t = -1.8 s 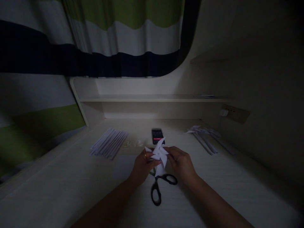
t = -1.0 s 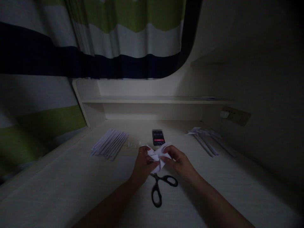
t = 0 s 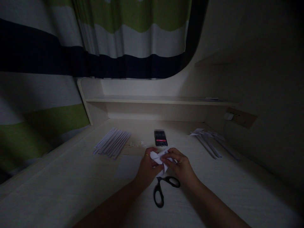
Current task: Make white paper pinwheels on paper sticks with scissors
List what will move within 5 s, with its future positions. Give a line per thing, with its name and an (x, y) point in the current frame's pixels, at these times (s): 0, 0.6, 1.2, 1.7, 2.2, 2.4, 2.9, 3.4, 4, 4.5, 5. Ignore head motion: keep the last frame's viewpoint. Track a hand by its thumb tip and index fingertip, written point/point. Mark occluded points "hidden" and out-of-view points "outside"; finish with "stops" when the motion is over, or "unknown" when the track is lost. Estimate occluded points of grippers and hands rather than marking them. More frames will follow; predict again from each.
white paper pinwheel head: (161, 159) (161, 156) (176, 146) (173, 148) (175, 145) (182, 143) (178, 150) (174, 152) (166, 155) stops
rolled white paper stick: hidden hidden hidden hidden (125, 134) (141, 150) (152, 164) (152, 172) (147, 181) (147, 190) (148, 188)
left hand: (164, 166)/(157, 151) (164, 167)/(153, 144) (129, 143)/(130, 140) (109, 139)/(109, 140) (130, 133)/(130, 136) (143, 138)/(146, 143) (155, 147)/(160, 153) (160, 155)/(162, 153) (161, 154)/(159, 157) (162, 157)/(161, 160) (162, 157)/(159, 159)
right hand: (163, 160)/(162, 159) (165, 158)/(162, 157) (180, 145)/(179, 145) (177, 146)/(176, 147) (180, 144)/(180, 144) (186, 142)/(185, 141) (181, 145)/(180, 145) (178, 148)/(177, 147) (170, 153)/(170, 151) (169, 154)/(169, 153) (168, 155)/(168, 154)

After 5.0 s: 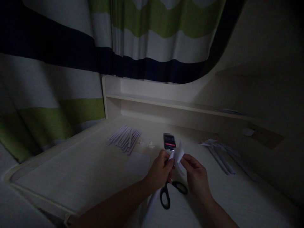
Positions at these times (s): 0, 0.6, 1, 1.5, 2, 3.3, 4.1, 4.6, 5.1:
white paper pinwheel head: (180, 158) (178, 157) (176, 159) (179, 161) (180, 164) (179, 164) (177, 164) (170, 152) (175, 157)
rolled white paper stick: (158, 186) (157, 185) (157, 181) (159, 180) (162, 180) (159, 180) (159, 179) (155, 182) (160, 186)
left hand: (174, 159)/(171, 161) (174, 159)/(171, 162) (174, 155)/(170, 158) (176, 157)/(170, 160) (178, 161)/(173, 163) (175, 160)/(171, 162) (175, 159)/(169, 159) (170, 152)/(171, 151) (175, 160)/(176, 155)
right hand: (181, 159)/(181, 158) (181, 160)/(181, 160) (181, 164)/(178, 160) (183, 165)/(182, 163) (184, 165)/(184, 167) (181, 167)/(180, 168) (181, 168)/(181, 166) (186, 161)/(179, 164) (182, 161)/(181, 160)

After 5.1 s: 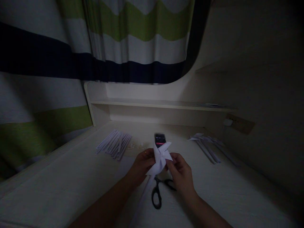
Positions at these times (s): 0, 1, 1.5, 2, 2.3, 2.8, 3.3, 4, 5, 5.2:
white paper pinwheel head: (161, 157) (153, 148) (154, 146) (161, 137) (148, 131) (157, 128) (161, 124) (186, 129) (187, 135) (188, 137)
rolled white paper stick: (147, 189) (151, 184) (153, 181) (163, 168) (155, 159) (160, 153) (162, 148) (191, 143) (193, 147) (193, 148)
left hand: (160, 160)/(162, 154) (151, 149)/(150, 146) (152, 150)/(151, 145) (163, 161)/(164, 154) (156, 153)/(155, 147) (161, 158)/(160, 153) (161, 158)/(160, 153) (158, 160)/(159, 158) (158, 162)/(160, 161) (158, 162)/(160, 161)
right hand: (167, 160)/(167, 159) (147, 179)/(148, 180) (148, 176)/(148, 181) (158, 164)/(159, 168) (153, 171)/(154, 173) (157, 166)/(159, 169) (159, 162)/(158, 164) (192, 154)/(191, 155) unknown

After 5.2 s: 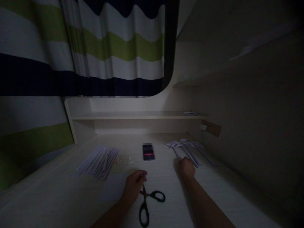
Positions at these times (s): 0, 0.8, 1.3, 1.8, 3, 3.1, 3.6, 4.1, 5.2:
white square paper sheet: (114, 187) (114, 187) (114, 187) (114, 187) (114, 187) (114, 187) (108, 193) (98, 194) (110, 182)
left hand: (145, 176)/(147, 174) (114, 163)/(116, 159) (124, 166)/(128, 162) (126, 168)/(127, 169) (127, 182)/(126, 174) (127, 183)/(126, 174) (127, 181)/(125, 176) (126, 167)/(125, 169) (131, 164)/(134, 158)
right hand: (182, 161)/(184, 161) (158, 168)/(157, 170) (141, 199)/(142, 200) (144, 197)/(145, 200) (144, 196)/(145, 198) (143, 196)/(145, 198) (144, 195)/(144, 197) (142, 182)/(144, 190) (146, 176)/(148, 182)

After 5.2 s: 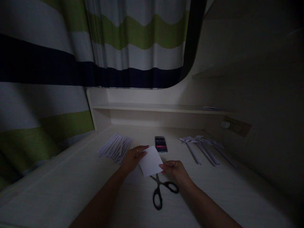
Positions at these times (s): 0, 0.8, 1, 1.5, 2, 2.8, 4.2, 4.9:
white square paper sheet: (151, 161) (150, 161) (150, 161) (155, 164) (156, 162) (157, 162) (149, 151) (151, 152)
black-handled scissors: (161, 187) (161, 187) (161, 187) (161, 187) (161, 187) (161, 187) (160, 188) (161, 165)
left hand: (146, 152)/(149, 147) (144, 150)/(144, 146) (144, 150)/(143, 146) (149, 155)/(146, 151) (155, 159)/(154, 160) (157, 161)/(156, 162) (149, 154)/(149, 154) (151, 155)/(152, 151)
right hand: (160, 165)/(162, 171) (161, 164)/(161, 168) (162, 163)/(163, 170) (165, 159)/(170, 167) (162, 163)/(162, 157) (159, 169)/(155, 161) (169, 191)/(166, 187) (166, 166)/(165, 163)

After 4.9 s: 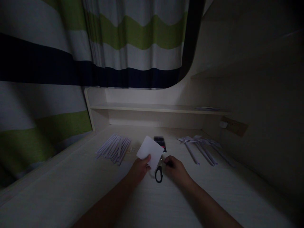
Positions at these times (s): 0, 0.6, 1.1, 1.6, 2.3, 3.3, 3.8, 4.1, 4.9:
white square paper sheet: (150, 153) (153, 155) (147, 152) (153, 154) (155, 153) (140, 144) stops
black-handled scissors: (161, 166) (155, 173) (152, 170) (158, 172) (170, 157) (160, 166) stops
left hand: (150, 155)/(152, 152) (155, 158)/(156, 154) (148, 154)/(149, 153) (153, 156)/(152, 152) (154, 158)/(156, 158) (149, 154)/(149, 155) (150, 155)/(151, 157) stops
right hand: (165, 166)/(164, 164) (159, 170)/(157, 167) (155, 175)/(154, 171) (160, 172)/(159, 167) (164, 160)/(167, 153) (157, 169)/(154, 167) stops

